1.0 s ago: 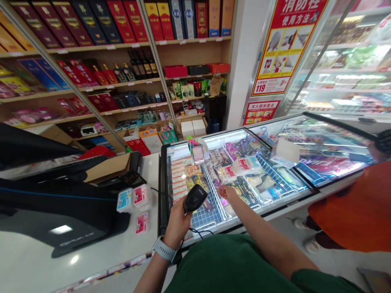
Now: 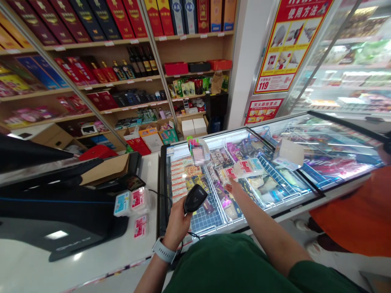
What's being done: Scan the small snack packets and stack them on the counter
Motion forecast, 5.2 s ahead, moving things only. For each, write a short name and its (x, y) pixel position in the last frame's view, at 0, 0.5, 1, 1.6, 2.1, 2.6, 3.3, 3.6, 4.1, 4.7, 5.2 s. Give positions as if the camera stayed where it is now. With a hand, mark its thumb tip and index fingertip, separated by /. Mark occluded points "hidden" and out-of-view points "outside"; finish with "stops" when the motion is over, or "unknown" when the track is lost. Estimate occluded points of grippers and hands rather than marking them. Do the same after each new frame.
small clear box with pink label: (229, 174) (229, 174) (230, 176) (226, 176) (228, 178) (227, 175) (228, 172) (224, 170) (219, 170) stops
right hand: (229, 176)/(230, 181) (230, 179)/(232, 182) (232, 181)/(233, 181) (231, 179)/(233, 179) (231, 178)/(234, 180) (230, 179)/(230, 177) (228, 179)/(229, 177) (228, 177)/(231, 175) (226, 176)/(228, 173) stops

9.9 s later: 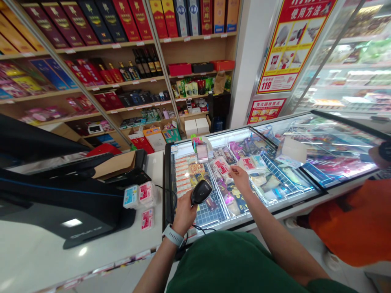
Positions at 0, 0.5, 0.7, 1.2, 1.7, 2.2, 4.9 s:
black handheld barcode scanner: (201, 192) (201, 192) (201, 192) (201, 191) (200, 190) (200, 190) (173, 217)
small clear box with pink label: (221, 167) (221, 166) (220, 167) (220, 167) (220, 166) (220, 166) (144, 219)
left hand: (194, 203)/(198, 190) (195, 202)/(199, 189) (195, 202)/(199, 189) (195, 201)/(199, 187) (194, 200)/(198, 188) (195, 200)/(198, 187) (166, 235)/(170, 215)

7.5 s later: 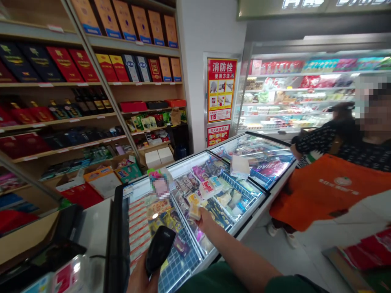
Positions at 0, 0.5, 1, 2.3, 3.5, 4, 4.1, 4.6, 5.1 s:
black handheld barcode scanner: (160, 249) (155, 250) (149, 251) (139, 246) (151, 240) stops
small clear box with yellow label: (190, 208) (186, 213) (184, 207) (182, 202) (181, 201) (182, 202) (181, 201) (181, 202) (178, 203)

